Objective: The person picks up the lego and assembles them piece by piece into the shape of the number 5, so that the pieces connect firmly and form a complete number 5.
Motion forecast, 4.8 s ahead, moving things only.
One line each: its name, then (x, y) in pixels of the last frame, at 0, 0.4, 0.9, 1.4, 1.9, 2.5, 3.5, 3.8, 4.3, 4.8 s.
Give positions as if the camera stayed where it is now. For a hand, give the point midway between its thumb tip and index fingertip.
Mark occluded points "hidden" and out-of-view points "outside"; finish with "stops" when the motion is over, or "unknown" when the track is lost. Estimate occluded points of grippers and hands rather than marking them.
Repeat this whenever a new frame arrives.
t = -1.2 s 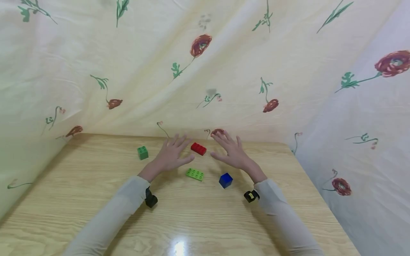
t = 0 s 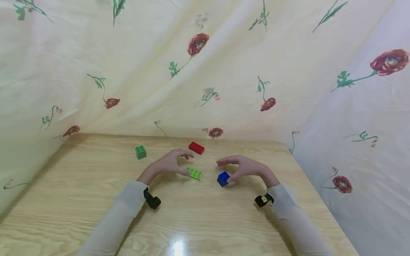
blue square lego brick: (224, 179) (222, 178) (220, 176) (220, 175) (221, 175) (219, 170) (214, 154) (208, 153) (203, 157) (200, 162)
left hand: (199, 165) (197, 171) stops
right hand: (228, 172) (229, 173) (227, 172) (226, 174) (227, 175) (226, 169) (221, 154) (214, 153) (210, 156) (207, 162)

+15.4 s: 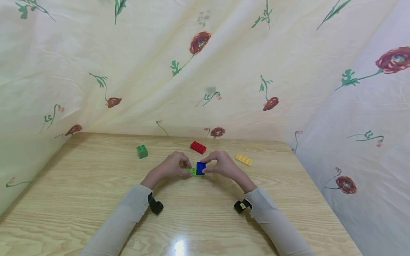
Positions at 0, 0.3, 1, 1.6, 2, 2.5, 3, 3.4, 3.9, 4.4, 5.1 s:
right hand: (208, 166) (208, 167) (208, 166) (207, 166) (207, 167) (207, 167) (207, 167) (207, 167) (207, 167) (210, 165) (242, 152)

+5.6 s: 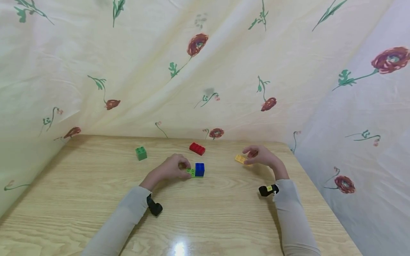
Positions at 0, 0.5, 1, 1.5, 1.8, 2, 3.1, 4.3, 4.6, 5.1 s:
yellow flat lego plate: (243, 160) (243, 160) (243, 161) (242, 160) (240, 160) (236, 158) (211, 154) (199, 159) (198, 161) (196, 163)
right hand: (250, 158) (252, 162) (252, 163) (251, 163) (249, 163) (246, 160) (220, 157) (209, 161) stops

